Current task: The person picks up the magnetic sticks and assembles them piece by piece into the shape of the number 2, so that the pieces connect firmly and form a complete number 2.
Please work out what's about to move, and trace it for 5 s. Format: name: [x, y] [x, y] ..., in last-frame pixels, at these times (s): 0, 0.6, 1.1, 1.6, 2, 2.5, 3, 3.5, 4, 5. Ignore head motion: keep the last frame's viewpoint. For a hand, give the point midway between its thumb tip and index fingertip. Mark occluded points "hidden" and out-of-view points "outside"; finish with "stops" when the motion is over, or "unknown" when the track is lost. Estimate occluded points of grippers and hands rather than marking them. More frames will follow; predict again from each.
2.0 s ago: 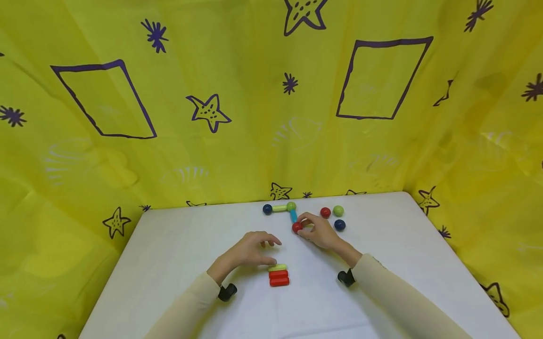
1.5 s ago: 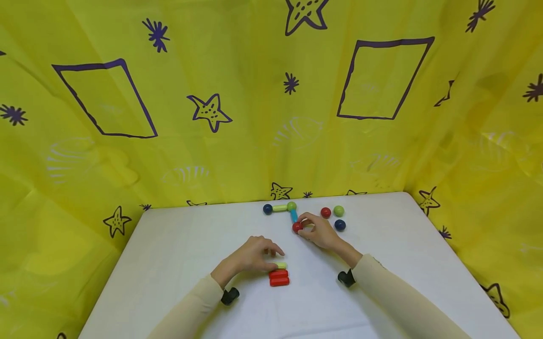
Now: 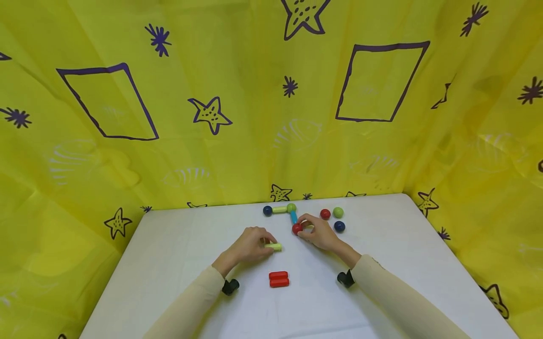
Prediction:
magnetic stick and ball assembly: [294, 218] [293, 218] [293, 217] [293, 217] [294, 218] [294, 218] [294, 218] [299, 219] [308, 225] [318, 229]
light green magnetic stick: [274, 247] [275, 236] [279, 232] [279, 230] [284, 230] [284, 230] [285, 230] [290, 233] [299, 238] [309, 244]
left hand: [279, 248] [281, 238] [284, 233] [285, 232] [289, 231] [290, 231] [290, 231] [296, 234] [305, 239] [322, 217]
right hand: [301, 230] [301, 230] [302, 230] [302, 230] [301, 230] [301, 230] [302, 230] [308, 233] [318, 238] [329, 243]

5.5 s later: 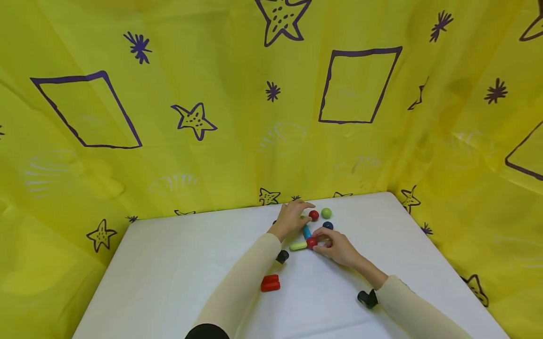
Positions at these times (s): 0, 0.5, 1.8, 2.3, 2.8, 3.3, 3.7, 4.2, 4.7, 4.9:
magnetic stick and ball assembly: [306, 232] [308, 234] [307, 233] [306, 232] [306, 231] [304, 230] [302, 228] [299, 226] stops
light green magnetic stick: [299, 246] [298, 247] [298, 246] [298, 246] [297, 246] [296, 245] [294, 243] [290, 241] [286, 238] [286, 238]
red magnetic ball: [314, 216] [314, 216] [309, 212] [301, 208] [289, 216] [278, 229] [274, 238] stops
left hand: [318, 214] [320, 216] [316, 213] [307, 209] [293, 217] [281, 231] [277, 240] stops
right hand: [317, 245] [317, 244] [317, 245] [317, 244] [316, 244] [315, 243] [312, 242] [308, 239] stops

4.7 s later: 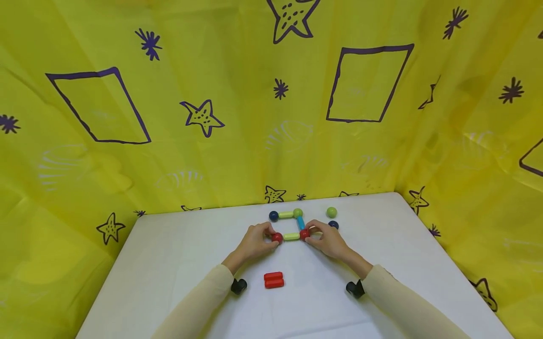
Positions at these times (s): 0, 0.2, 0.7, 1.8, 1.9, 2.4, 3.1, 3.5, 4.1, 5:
magnetic stick and ball assembly: [300, 223] [301, 223] [299, 222] [293, 214] stops
light green magnetic stick: [291, 236] [291, 236] [289, 235] [284, 227] stops
red magnetic ball: [277, 237] [278, 237] [276, 235] [272, 227] stops
red magnetic stick: [273, 276] [273, 276] [273, 276] [273, 276] [273, 276] [273, 276] [273, 276] [273, 276] [272, 274] [284, 257]
left hand: [281, 242] [281, 242] [280, 239] [275, 230] stops
right hand: [309, 236] [309, 236] [308, 235] [301, 225] [301, 225] [299, 228] [281, 255] [275, 271] [273, 277] [285, 259]

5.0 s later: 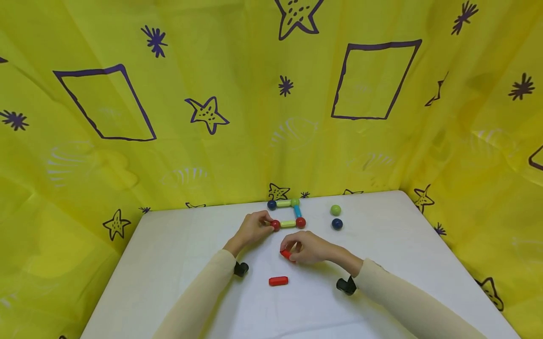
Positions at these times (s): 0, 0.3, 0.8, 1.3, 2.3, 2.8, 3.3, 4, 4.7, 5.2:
red magnetic stick: [288, 254] [289, 250] [283, 239] [280, 236] stops
right hand: [290, 257] [291, 251] [285, 237] [283, 234] [281, 235] [288, 234] [308, 231] [336, 221] [341, 223] [341, 224]

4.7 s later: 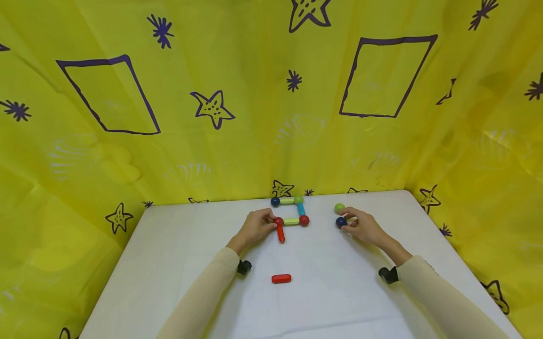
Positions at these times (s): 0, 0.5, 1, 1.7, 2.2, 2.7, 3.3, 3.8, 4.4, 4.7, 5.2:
dark blue magnetic ball: [341, 222] [341, 222] [341, 222] [340, 224] [329, 228] [313, 232] [293, 240] [288, 245] [283, 246] stops
right hand: [345, 222] [346, 223] [346, 223] [345, 225] [335, 230] [317, 234] [298, 242] [292, 246] [286, 248] stops

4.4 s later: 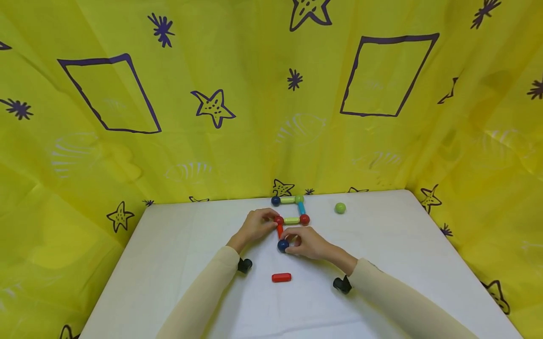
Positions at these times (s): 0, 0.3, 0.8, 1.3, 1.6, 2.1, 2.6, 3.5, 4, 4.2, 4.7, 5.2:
red magnetic stick: [282, 277] [282, 277] [282, 277] [282, 277] [282, 277] [282, 277] [282, 277] [281, 277] [282, 276] [283, 273] [296, 258] [310, 245]
right hand: [287, 248] [285, 247] [287, 248] [292, 254] [293, 257] [288, 266] [284, 276] [287, 280] [288, 278] [289, 276] [301, 262] [315, 249]

